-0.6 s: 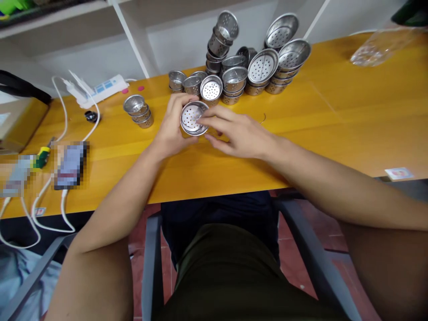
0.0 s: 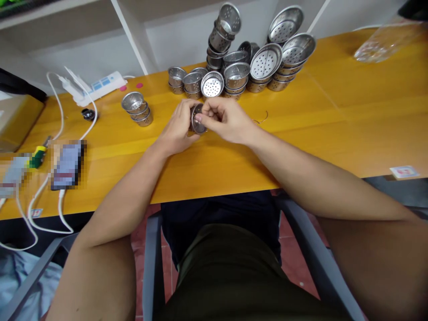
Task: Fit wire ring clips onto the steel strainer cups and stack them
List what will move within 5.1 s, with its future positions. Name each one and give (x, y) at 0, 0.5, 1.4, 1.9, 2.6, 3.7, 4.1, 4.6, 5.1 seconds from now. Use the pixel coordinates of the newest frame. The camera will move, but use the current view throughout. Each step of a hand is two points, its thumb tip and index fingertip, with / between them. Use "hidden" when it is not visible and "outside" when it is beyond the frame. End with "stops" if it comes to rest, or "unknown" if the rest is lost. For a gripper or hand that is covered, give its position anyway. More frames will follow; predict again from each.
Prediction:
perforated steel strainer cup: (198, 119) (127, 84) (130, 95) (130, 95) (130, 95) (130, 95) (130, 95) hidden hidden
perforated steel strainer cup: (212, 85) (212, 85) (211, 93) (191, 106) (194, 114) (195, 113) (188, 106) (124, 87) (123, 89)
perforated steel strainer cup: (211, 99) (211, 99) (208, 108) hidden hidden hidden hidden (195, 116) (194, 115)
left hand: (201, 132)/(201, 108) (148, 94)/(119, 74) (188, 113)/(170, 77) (205, 121)/(189, 90) (204, 130)/(198, 99) (204, 128)/(198, 100) (199, 122)/(183, 89) (126, 99)/(103, 77) unknown
right hand: (185, 118)/(204, 123) (217, 113)/(231, 110) (208, 109)/(210, 106) (193, 119)/(193, 115) (195, 122)/(186, 111) (187, 123)/(199, 124) (225, 75)/(230, 97) (209, 125)/(213, 113) (197, 125)/(196, 126)

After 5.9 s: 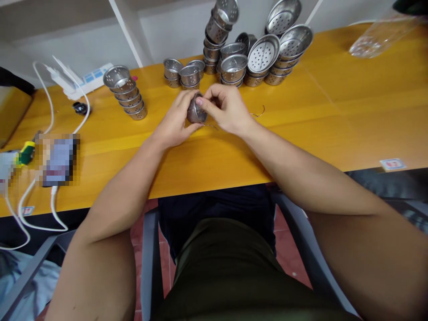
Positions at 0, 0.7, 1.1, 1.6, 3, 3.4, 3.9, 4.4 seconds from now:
perforated steel strainer cup: (197, 109) (197, 103) (196, 100) (107, 61) (71, 76) stops
stack of steel strainer cups: (134, 108) (134, 108) (134, 108) (134, 108) (112, 109) (105, 109) stops
perforated steel strainer cup: (233, 68) (233, 68) (233, 68) (233, 68) (233, 68) (235, 68) (192, 106) (194, 106)
left hand: (204, 129)/(201, 96) (205, 123)/(197, 86) (202, 121)/(194, 83) (163, 87)/(145, 37) (186, 118)/(172, 78) (199, 117)/(190, 77) (201, 126)/(194, 87) (205, 128)/(196, 93)
right hand: (192, 100)/(198, 110) (189, 96)/(205, 104) (193, 95)/(208, 104) (207, 113)/(217, 109) unknown

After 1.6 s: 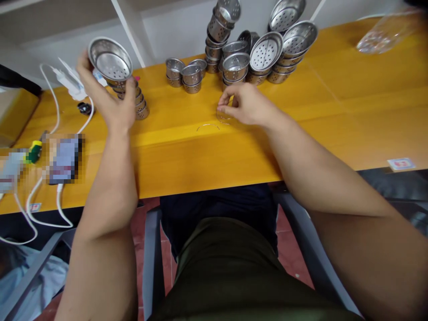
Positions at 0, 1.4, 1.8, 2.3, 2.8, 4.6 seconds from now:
perforated steel strainer cup: (110, 62) (76, 76) stops
stack of steel strainer cups: (140, 108) (115, 109) (108, 108) stops
perforated steel strainer cup: (235, 66) (235, 66) (237, 66) (194, 104) (196, 105) (138, 104)
left hand: (165, 86)/(148, 36) (188, 117)/(174, 77) (201, 116)/(192, 76) (203, 125)/(196, 86) (207, 127)/(198, 92) (167, 98)/(158, 83)

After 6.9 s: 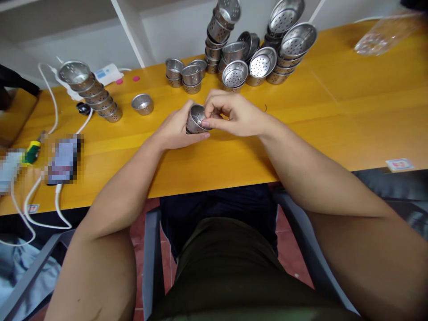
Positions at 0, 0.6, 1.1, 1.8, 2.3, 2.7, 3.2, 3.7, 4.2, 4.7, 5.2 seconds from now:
perforated steel strainer cup: (197, 119) (187, 107) (200, 92) hidden hidden (197, 106) (195, 106) (192, 115) (179, 104) (141, 98) (142, 98)
perforated steel strainer cup: (191, 128) (182, 118) (186, 114) (185, 109) (193, 110) (186, 102) (179, 94) (188, 105) (174, 94) (134, 89) (133, 88)
left hand: (208, 140)/(197, 116) (199, 126)/(187, 106) (199, 132)/(184, 99) (202, 125)/(189, 97) (206, 124)/(197, 100) unknown
right hand: (198, 128)/(209, 121) (209, 115)/(219, 107) (201, 105)/(206, 105) (192, 122)/(188, 118) (187, 121)/(202, 115) (217, 94)/(228, 99) (198, 117)/(197, 113) (196, 120)/(192, 103) (196, 115)/(194, 90) (225, 82)/(226, 74) (223, 91)/(224, 95)

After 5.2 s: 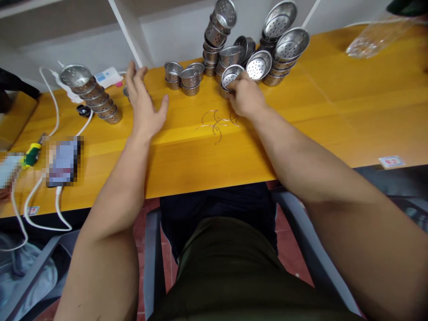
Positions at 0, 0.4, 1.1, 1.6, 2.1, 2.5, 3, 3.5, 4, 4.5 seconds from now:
perforated steel strainer cup: (232, 78) (206, 73) (192, 112) (189, 103) (191, 104) (199, 95) (197, 97) (199, 90) (218, 90) (192, 100)
perforated steel strainer cup: (227, 93) (196, 88) (182, 120) (178, 113) (184, 119) (186, 117) (192, 122) (192, 117) (180, 113) (185, 116)
right hand: (221, 93)/(222, 97) (201, 101)/(204, 100) (199, 127)/(205, 122) (211, 103)/(220, 102) (194, 120)/(191, 111) (197, 129)/(187, 123) (191, 135)/(202, 127) (190, 119)/(206, 119) (201, 120)/(219, 114) (197, 123)/(200, 122)

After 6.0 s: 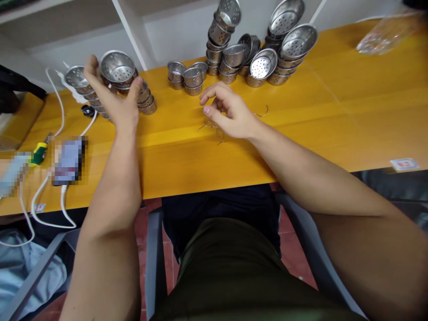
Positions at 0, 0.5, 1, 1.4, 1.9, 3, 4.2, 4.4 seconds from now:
perforated steel strainer cup: (118, 68) (128, 76) stops
perforated steel strainer cup: (122, 84) (133, 89) stops
perforated steel strainer cup: (193, 77) (193, 77) (193, 77) (193, 78) (184, 102) (193, 103) (195, 97) (193, 97)
perforated steel strainer cup: (194, 90) (194, 90) (194, 90) (194, 90) (179, 115) (185, 115) (175, 106) (177, 103)
left hand: (134, 73)/(93, 59) (136, 76)/(116, 71) (147, 83)/(102, 61) (184, 109)/(174, 80) (193, 129)/(181, 87) (204, 124)/(194, 93) (191, 115)/(168, 84) (193, 115)/(170, 80)
right hand: (202, 110)/(201, 107) (195, 124)/(195, 119) (197, 115)/(200, 111) (192, 98)/(194, 74) (185, 122)/(194, 113) (187, 95)/(208, 101) (198, 110)/(194, 96) (198, 111)/(193, 88)

